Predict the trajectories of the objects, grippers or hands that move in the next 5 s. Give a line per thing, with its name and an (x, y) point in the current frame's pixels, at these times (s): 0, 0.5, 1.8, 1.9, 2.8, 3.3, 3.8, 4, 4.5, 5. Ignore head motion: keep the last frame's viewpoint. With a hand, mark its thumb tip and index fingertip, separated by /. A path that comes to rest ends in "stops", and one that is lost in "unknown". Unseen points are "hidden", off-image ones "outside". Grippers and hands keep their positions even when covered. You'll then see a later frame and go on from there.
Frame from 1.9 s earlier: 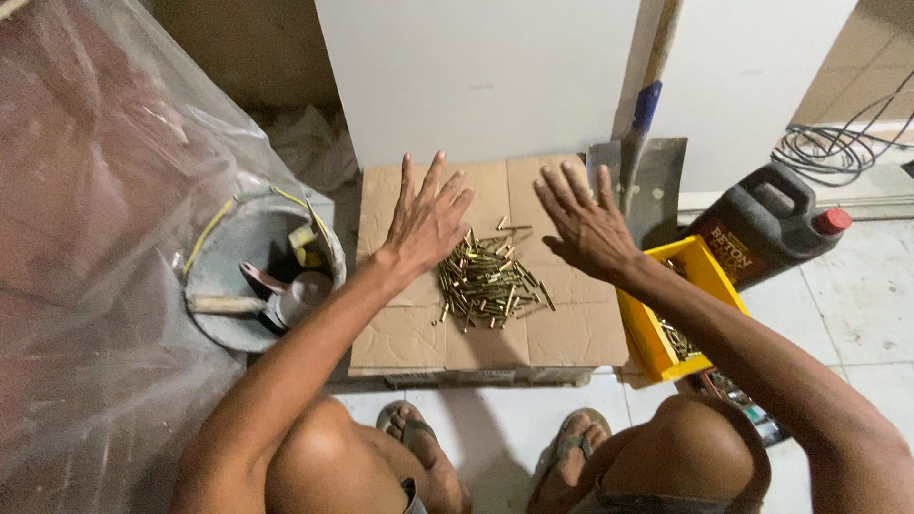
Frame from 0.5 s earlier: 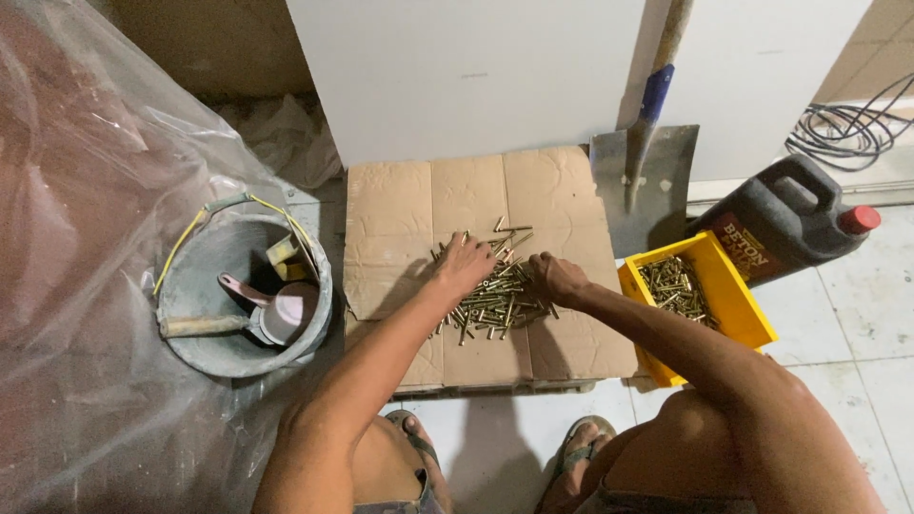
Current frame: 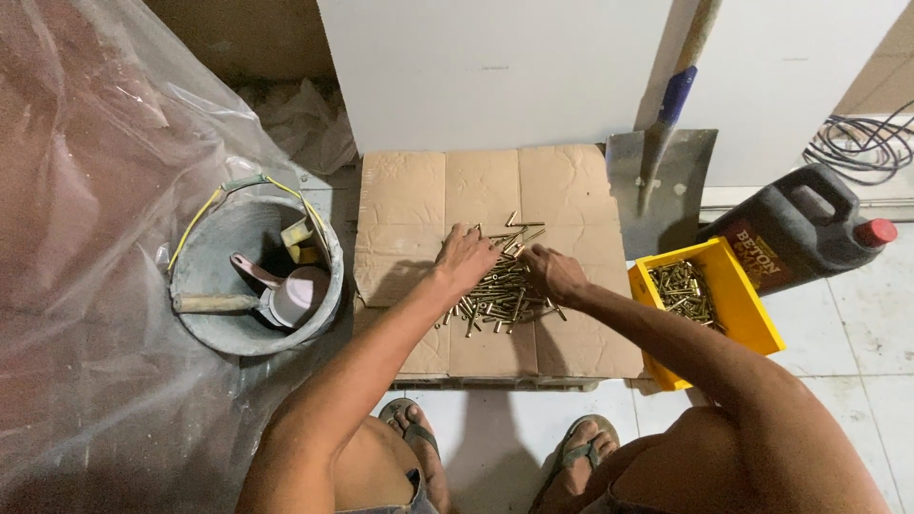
brass threaded anchor bolt: hidden hidden hidden (534, 253) (564, 251) stops
left hand: (481, 259)/(490, 258) (474, 260)/(480, 262) (454, 280)/(466, 276) (458, 279)/(469, 275) (499, 297)/(513, 288) (507, 311)/(521, 292) (502, 287)/(506, 281) (501, 283)/(507, 278) (517, 271)/(519, 270) (512, 273)/(511, 266)
right hand: (530, 279)/(526, 266) (514, 281)/(508, 273) (527, 266)/(529, 260) (536, 259)/(534, 253) (578, 252)/(570, 238) (574, 256)/(565, 247) (574, 263)/(566, 249) (573, 262)/(564, 248) stops

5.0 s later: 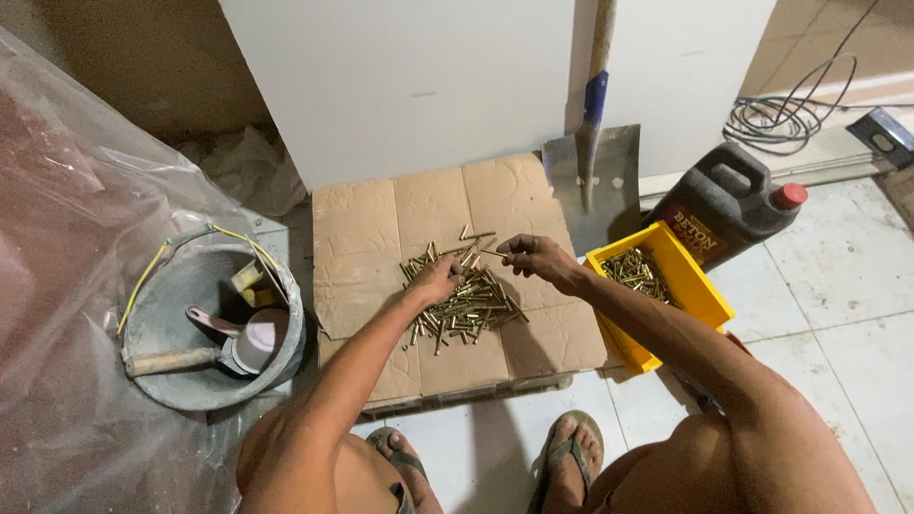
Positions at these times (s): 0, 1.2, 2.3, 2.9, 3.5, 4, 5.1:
brass threaded anchor bolt: (496, 254) (490, 260) (477, 199) (440, 208) stops
brass anchor sleeve: hidden hidden (435, 212) (411, 218) (433, 215) (427, 211) (432, 207)
left hand: (461, 283)/(460, 277) (427, 285)/(432, 282) (426, 220)/(420, 213) (398, 229)/(394, 218) (422, 232)/(418, 215) (422, 219)/(415, 201) (412, 215)/(410, 212)
right hand: (507, 258)/(501, 250) (501, 264)/(497, 255) (496, 195)/(496, 182) (464, 202)/(463, 191) (457, 205)/(459, 191) (452, 215)/(453, 198) (469, 198)/(464, 187)

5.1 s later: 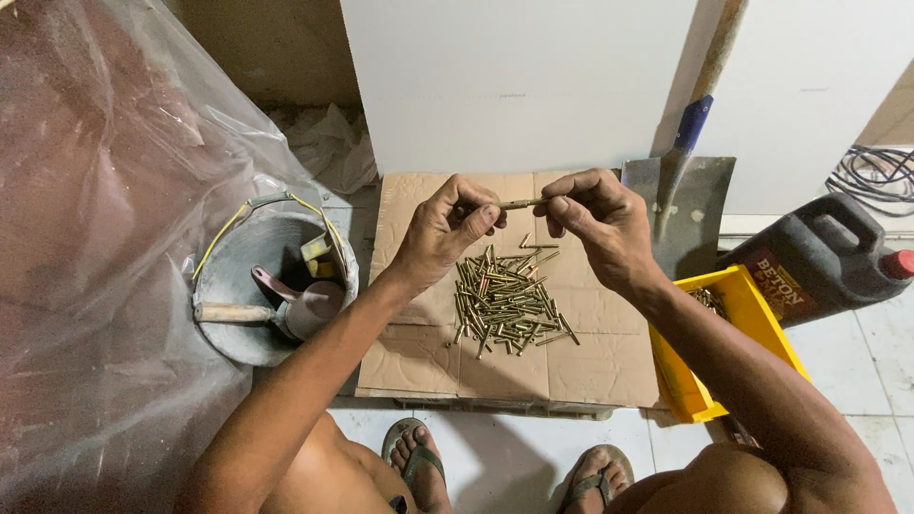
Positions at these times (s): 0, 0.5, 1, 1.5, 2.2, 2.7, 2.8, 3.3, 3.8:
brass threaded anchor bolt: (520, 204) (523, 210) (524, 211) (524, 210) (519, 205) (508, 208) (503, 202) stops
brass anchor sleeve: (516, 204) (520, 210) (521, 212) (521, 211) (526, 207) (519, 213) (513, 206) (501, 209) (498, 211)
left hand: (495, 209)/(493, 206) (502, 216)/(500, 220) (509, 223)/(506, 215) (510, 219)/(510, 212) (505, 207)/(511, 196) (501, 201)/(512, 197) (497, 192)/(512, 194) (507, 200)/(517, 192) (503, 216)/(501, 204)
right hand: (553, 201)/(549, 190) (551, 202)/(550, 188) (550, 205)/(561, 185) (551, 207)/(564, 187) (549, 211)/(544, 192) (535, 222)/(532, 215) (530, 224)/(526, 222) (538, 266)/(519, 260) (528, 269)/(519, 267)

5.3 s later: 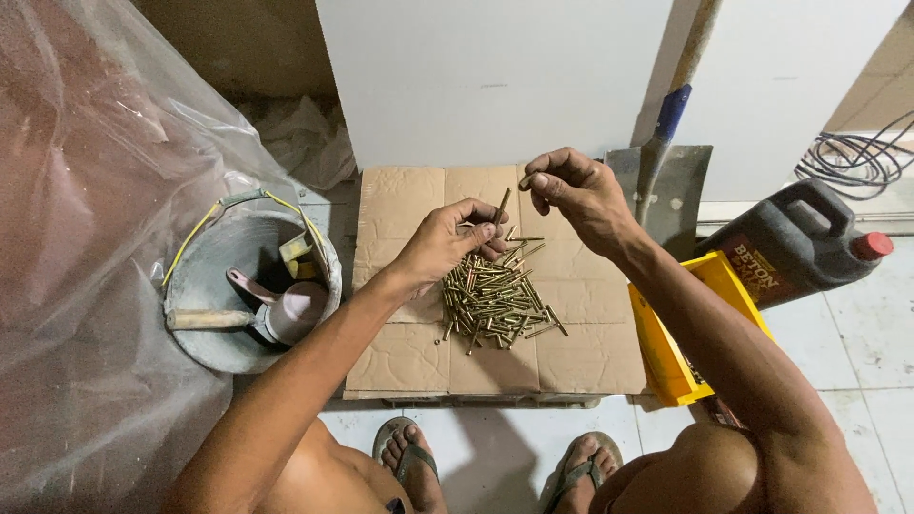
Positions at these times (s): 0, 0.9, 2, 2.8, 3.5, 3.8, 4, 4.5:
brass threaded anchor bolt: (501, 210) (501, 227) stops
small brass nut: (524, 183) (515, 214) hidden hidden hidden hidden hidden hidden
left hand: (497, 225)/(504, 217) (493, 233)/(503, 225) (501, 222)/(502, 222) (496, 221)/(500, 216) (498, 216)/(506, 214) (503, 217)/(508, 217) (500, 213)/(509, 216) (492, 207)/(513, 210)
right hand: (533, 177)/(527, 167) (513, 220)/(513, 206) (482, 333)/(479, 325) (491, 321)/(483, 312) (475, 323)/(466, 313) (479, 327)/(477, 320) stops

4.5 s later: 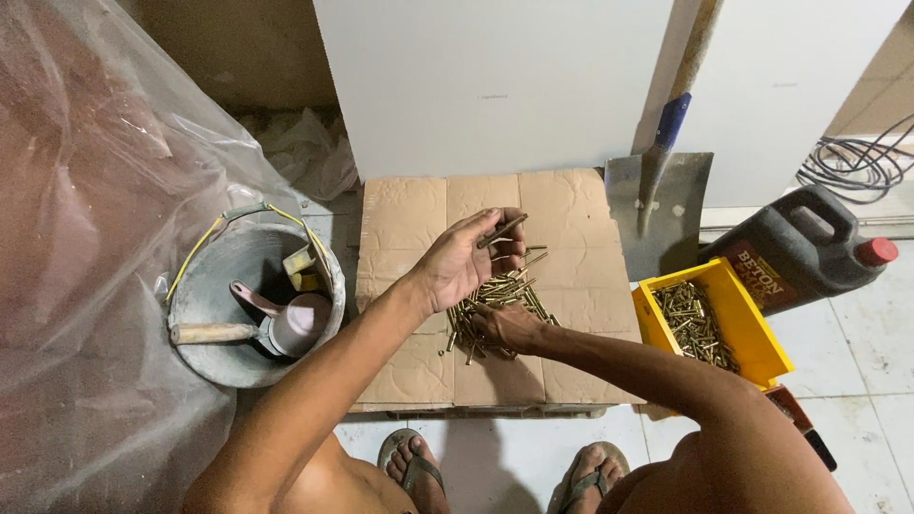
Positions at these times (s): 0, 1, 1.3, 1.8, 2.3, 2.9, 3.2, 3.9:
left hand: (500, 212)/(521, 215) (510, 224)/(526, 218) (505, 221)/(510, 218) stops
right hand: (480, 330)/(482, 326) (486, 283)/(484, 268) (533, 204)/(534, 204) (526, 208)/(526, 199) (524, 213)/(528, 205) (525, 216)/(528, 208) (532, 210)/(523, 195) (522, 223)/(516, 206)

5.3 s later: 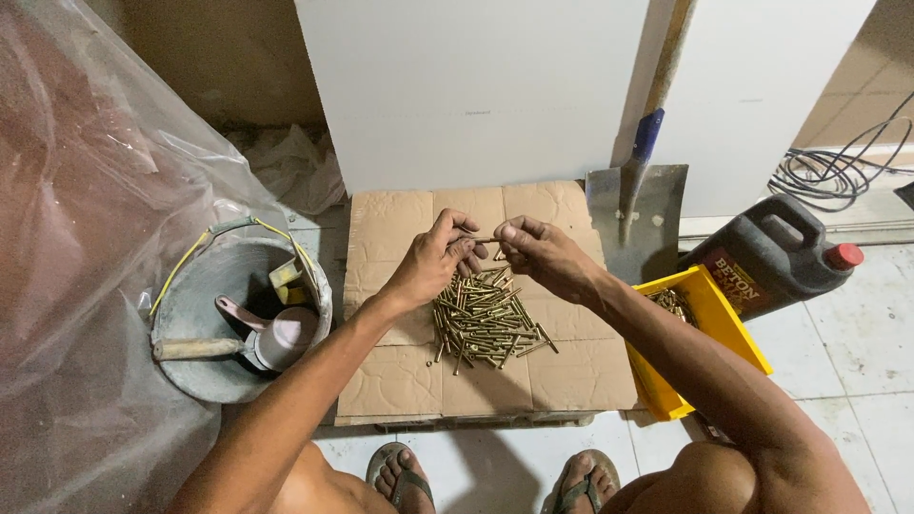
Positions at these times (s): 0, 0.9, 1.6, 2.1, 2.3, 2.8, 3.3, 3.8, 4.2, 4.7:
brass anchor sleeve: (470, 238) (477, 233) (480, 236) (458, 227) (479, 231) (482, 232) (467, 246) (449, 232) stops
small brass nut: (498, 237) (498, 231) (498, 233) (497, 227) (496, 231) (499, 234) (488, 253) (494, 235) (491, 240) (493, 245)
left hand: (474, 241)/(478, 230) (468, 236)/(471, 229) (474, 242)/(475, 232) (462, 230)/(463, 220) (472, 234)/(473, 227) (466, 232)/(470, 228) (471, 246)/(477, 241) (455, 235)/(455, 230) stops
right hand: (504, 229)/(499, 232) (498, 231)/(494, 230) (498, 234)/(492, 232) (505, 225)/(499, 226) (498, 231)/(491, 231) (502, 232)/(492, 228) (484, 254)/(490, 260) (499, 241)/(496, 247) (495, 245)/(493, 249) (495, 248)/(495, 250)

